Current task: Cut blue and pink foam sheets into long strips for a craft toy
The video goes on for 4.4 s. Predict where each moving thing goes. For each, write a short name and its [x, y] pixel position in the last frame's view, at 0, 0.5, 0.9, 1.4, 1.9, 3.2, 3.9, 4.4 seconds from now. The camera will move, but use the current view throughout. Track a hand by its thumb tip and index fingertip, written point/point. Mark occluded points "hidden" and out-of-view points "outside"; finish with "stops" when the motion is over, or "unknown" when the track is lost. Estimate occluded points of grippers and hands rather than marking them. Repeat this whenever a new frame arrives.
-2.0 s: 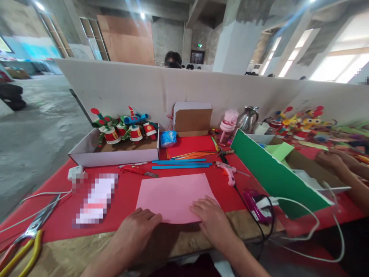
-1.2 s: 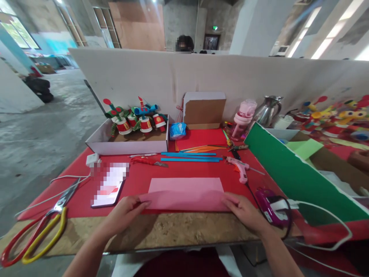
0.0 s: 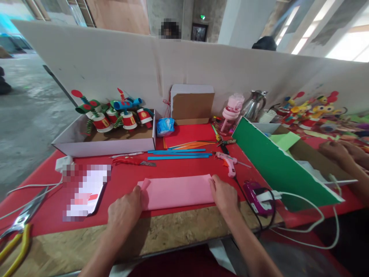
pink foam sheet: [178, 192] [177, 193] [177, 193] [177, 193] [174, 194] [175, 193] [177, 192] [179, 180]
left hand: [140, 193]/[138, 198] [140, 194]/[138, 203] [139, 194]/[137, 203] [137, 195]/[137, 203] [136, 196]/[136, 204] [135, 197]/[136, 202] [138, 196]/[157, 186] [145, 182]/[159, 175]
right hand: [212, 180]/[213, 181] [211, 180]/[213, 182] [212, 181]/[213, 182] [211, 181]/[214, 182] [211, 181]/[213, 182] [211, 180]/[212, 182] [196, 193]/[182, 184] [171, 205]/[165, 188]

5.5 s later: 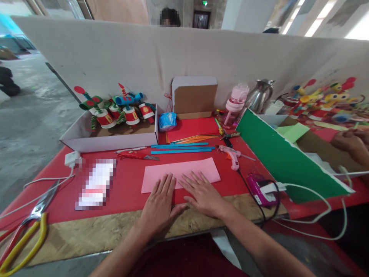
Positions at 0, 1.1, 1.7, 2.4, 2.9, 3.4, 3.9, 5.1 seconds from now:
red utility knife: [138, 156] [138, 156] [138, 156] [138, 156] [138, 156] [138, 156] [138, 156] [124, 167]
left hand: [185, 205]/[177, 176] [158, 215]/[153, 186] [176, 179]/[177, 165] [146, 186]/[145, 168] [163, 189]/[167, 176] [147, 165]/[154, 158] [143, 177]/[147, 172] [107, 174]/[117, 168]
right hand: [183, 198]/[177, 180] [208, 193]/[203, 177] [178, 174]/[178, 160] [208, 168]/[213, 156] [185, 187]/[188, 169] [168, 175]/[169, 162] [186, 169]/[193, 155] unknown

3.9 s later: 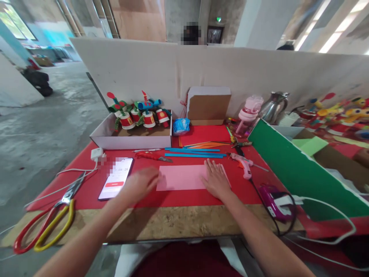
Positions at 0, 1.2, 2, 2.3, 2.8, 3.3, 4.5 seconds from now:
pink foam sheet: [192, 177] hidden [195, 176] [195, 176] [195, 176] [195, 176] [201, 175]
red utility knife: [152, 156] [140, 166] [138, 166] [139, 166] [138, 166] [139, 168] [146, 172]
left hand: [158, 176]/[161, 172] [126, 170]/[134, 165] [124, 171]/[131, 166] [125, 171]/[132, 164] [125, 170]/[132, 164] [126, 171]/[133, 166] [136, 175]/[144, 169]

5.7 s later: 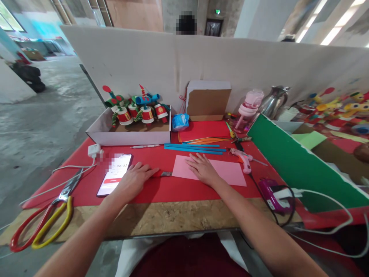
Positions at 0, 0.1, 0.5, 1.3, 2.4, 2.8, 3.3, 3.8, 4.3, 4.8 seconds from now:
pink foam sheet: [209, 170] [210, 170] [209, 170] [206, 174] [207, 173] [198, 171] [193, 168] stops
red utility knife: [154, 174] [155, 173] [155, 174] [152, 177] [159, 180] [157, 180] [151, 177] [158, 176] [160, 178] [165, 179]
left hand: [142, 174]/[159, 168] [142, 175]/[159, 168] [145, 176]/[160, 169] [141, 180]/[157, 172] [148, 186]/[163, 176] [142, 187]/[158, 177] [135, 182]/[151, 172] [149, 182]/[162, 172] [148, 184]/[163, 174] [154, 185]/[168, 174]
right hand: [188, 167]/[184, 160] [188, 167]/[184, 160] [189, 167]/[184, 160] [186, 173]/[179, 167] [185, 173]/[178, 167] [177, 170]/[170, 164] [202, 173]/[193, 166] [201, 173]/[192, 167] unknown

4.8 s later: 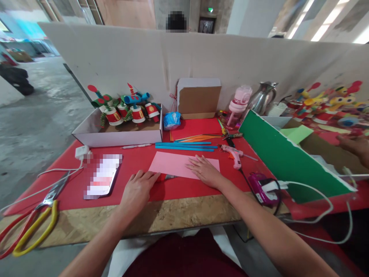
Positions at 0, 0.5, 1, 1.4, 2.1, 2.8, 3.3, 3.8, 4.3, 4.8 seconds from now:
pink foam sheet: [184, 165] [184, 165] [177, 165] stops
red utility knife: [156, 178] [161, 178] [154, 176] [155, 177] [165, 178] [174, 180] [176, 181] [182, 183] [185, 184] [190, 194]
left hand: [144, 184]/[159, 173] [148, 183]/[163, 174] [141, 182]/[158, 172] [144, 184]/[159, 173] [152, 185]/[166, 175] [160, 187]/[173, 176] [162, 188]/[177, 177] [168, 190]/[181, 178] [175, 189]/[186, 180] [170, 197]/[187, 188]
right hand: [192, 171]/[184, 165] [190, 170]/[183, 165] [196, 168]/[188, 164] [197, 169]/[188, 164] [197, 169]/[188, 164] [197, 170]/[188, 164] [201, 171]/[193, 165] stops

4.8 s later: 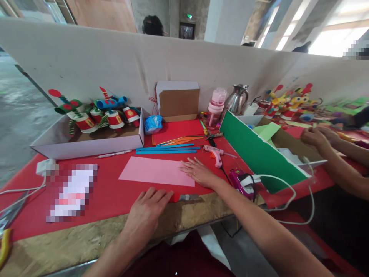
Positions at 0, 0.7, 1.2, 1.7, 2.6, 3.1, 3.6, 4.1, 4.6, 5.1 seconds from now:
pink foam sheet: [158, 171] [160, 171] [159, 170] [166, 170] [160, 178] stops
red utility knife: [172, 198] [122, 150] [119, 152] [116, 154] stops
left hand: [151, 204]/[170, 192] [125, 153]/[131, 148] [124, 154]/[131, 150] [135, 175]/[144, 168] [133, 192]/[141, 190] [135, 194]/[142, 191] stops
right hand: [186, 173]/[177, 168] [184, 191]/[177, 183] [191, 185]/[175, 181] [193, 182]/[185, 178] [199, 154]/[195, 151] [180, 153]/[178, 151] [180, 153]/[179, 154] [180, 149]/[179, 152] [184, 141]/[182, 140] [179, 149]/[178, 150]

